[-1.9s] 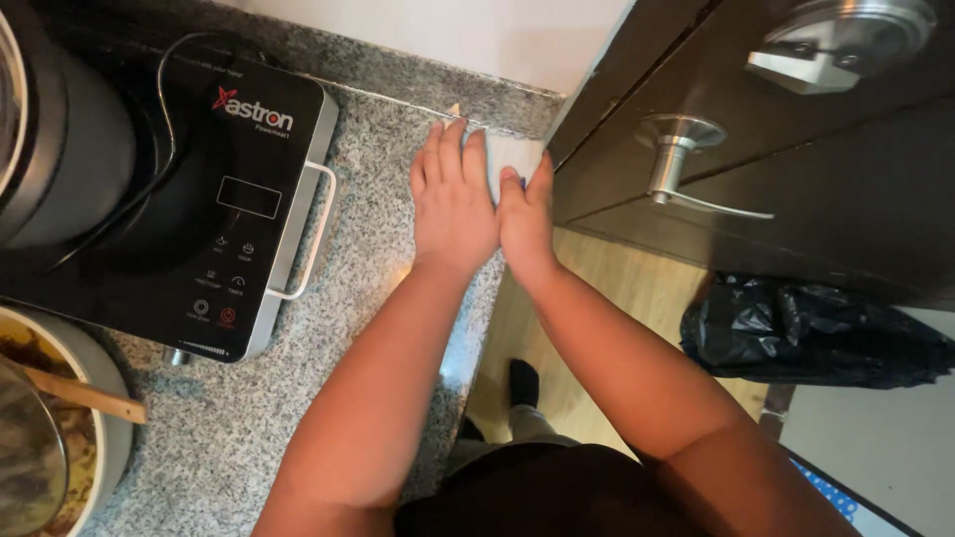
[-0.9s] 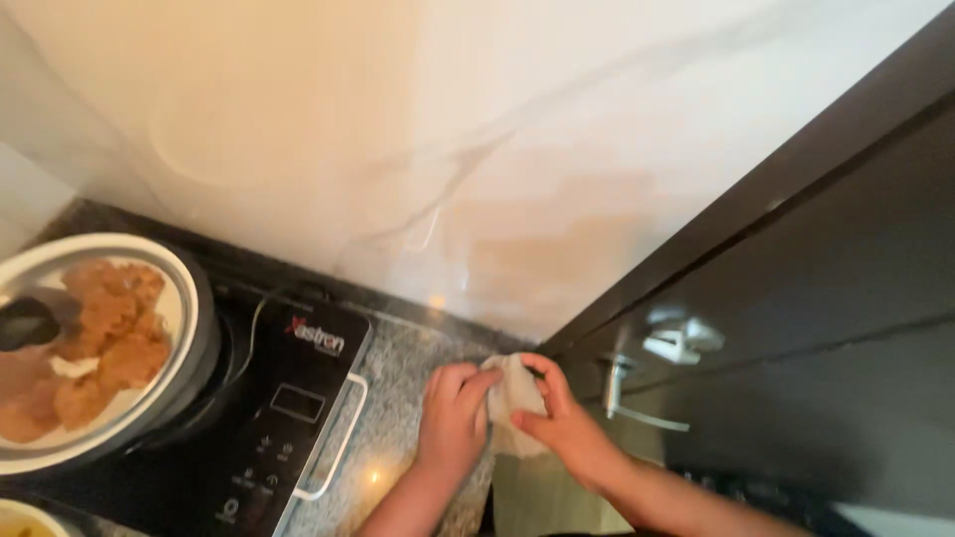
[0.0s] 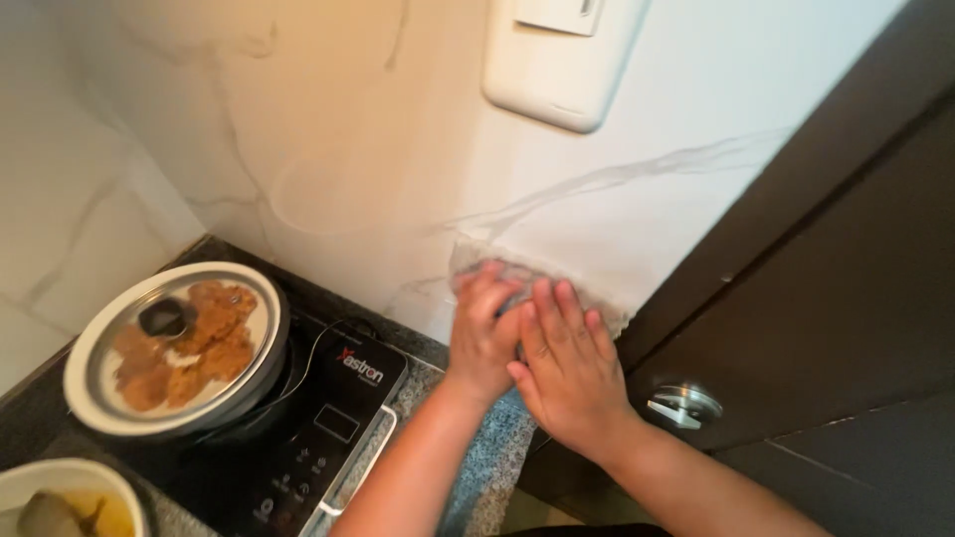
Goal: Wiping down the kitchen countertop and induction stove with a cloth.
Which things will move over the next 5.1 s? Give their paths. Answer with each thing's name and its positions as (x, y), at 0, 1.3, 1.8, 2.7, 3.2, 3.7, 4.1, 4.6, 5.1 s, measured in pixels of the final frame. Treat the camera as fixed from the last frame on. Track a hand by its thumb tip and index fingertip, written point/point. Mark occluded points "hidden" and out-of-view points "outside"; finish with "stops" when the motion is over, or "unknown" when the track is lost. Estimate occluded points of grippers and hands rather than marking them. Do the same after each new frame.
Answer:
light gray wiping cloth: (531, 289) (570, 268) (598, 177) (523, 321) (571, 250) (456, 207) (457, 249) (559, 261) (541, 289)
left hand: (542, 327)/(538, 310) (569, 300)/(549, 259) (580, 239)/(571, 188) (524, 338)/(503, 312) (565, 294)/(549, 247) (471, 246)/(441, 205) (469, 279)/(442, 243) (550, 285)/(537, 241) (535, 333)/(522, 290)
right hand: (519, 363)/(532, 302) (556, 336)/(567, 284) (568, 283)/(588, 221) (518, 365)/(521, 322) (549, 325)/(553, 273) (468, 296)/(467, 241) (461, 318)/(464, 272) (532, 328)/(550, 274) (512, 363)/(523, 314)

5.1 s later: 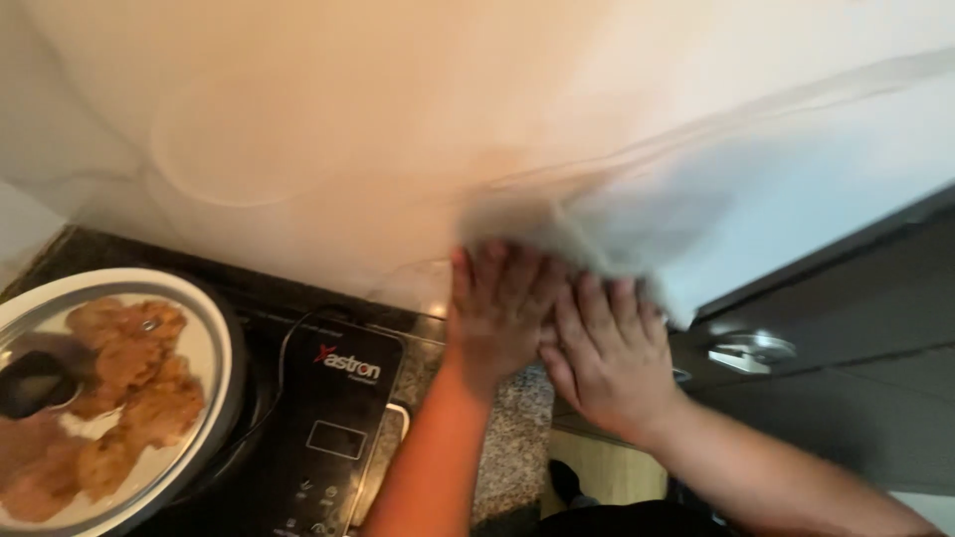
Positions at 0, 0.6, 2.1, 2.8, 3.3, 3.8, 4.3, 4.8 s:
light gray wiping cloth: (567, 251) (552, 308) (631, 318) (671, 323) (649, 372) (676, 456) outside outside
left hand: (555, 299)/(545, 256) (547, 345)/(525, 296) (610, 340)/(618, 325) (647, 350)/(663, 329) (622, 370)/(613, 342) outside/(733, 484) outside outside
right hand: (542, 347)/(555, 289) (540, 380)/(544, 333) (632, 412)/(653, 361) (668, 413)/(698, 364) (678, 446)/(675, 423) (682, 438)/(652, 421) (708, 524)/(679, 518) outside

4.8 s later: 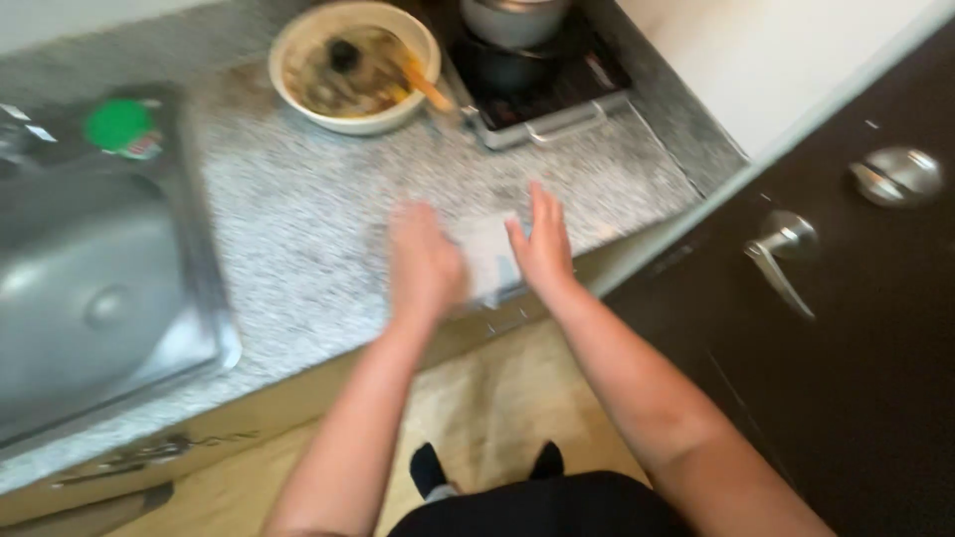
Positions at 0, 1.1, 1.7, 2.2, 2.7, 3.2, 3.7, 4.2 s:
light gray wiping cloth: (483, 257) (465, 214) (489, 203) (467, 223) (413, 215) (387, 190) (382, 168) (428, 219)
left hand: (442, 237)/(427, 204) (479, 231)/(453, 191) (498, 223)/(476, 182) (459, 211)/(448, 181) (421, 224)/(401, 183) (399, 200)/(377, 161) (392, 173)/(370, 138) (440, 226)/(416, 188)
right hand: (508, 221)/(532, 180) (472, 214)/(485, 170) (493, 207)/(506, 161) (489, 217)/(491, 174) (425, 213)/(425, 175) (403, 190)/(403, 148) (397, 163)/(394, 125) (442, 216)/(435, 177)

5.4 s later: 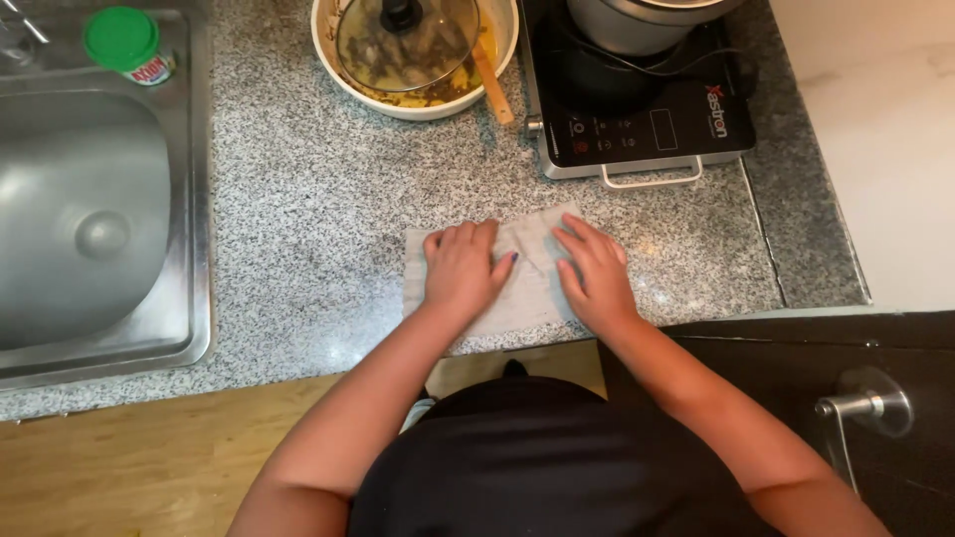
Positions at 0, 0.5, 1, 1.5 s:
light gray wiping cloth: (510, 274) (486, 253) (418, 237) (414, 265)
left hand: (512, 258)/(492, 217) (477, 237)/(473, 227) (399, 229)/(372, 155) (389, 257)/(359, 171)
right hand: (558, 265)/(556, 232) (532, 303)/(523, 305) (475, 242)/(461, 224) (464, 248)/(434, 243)

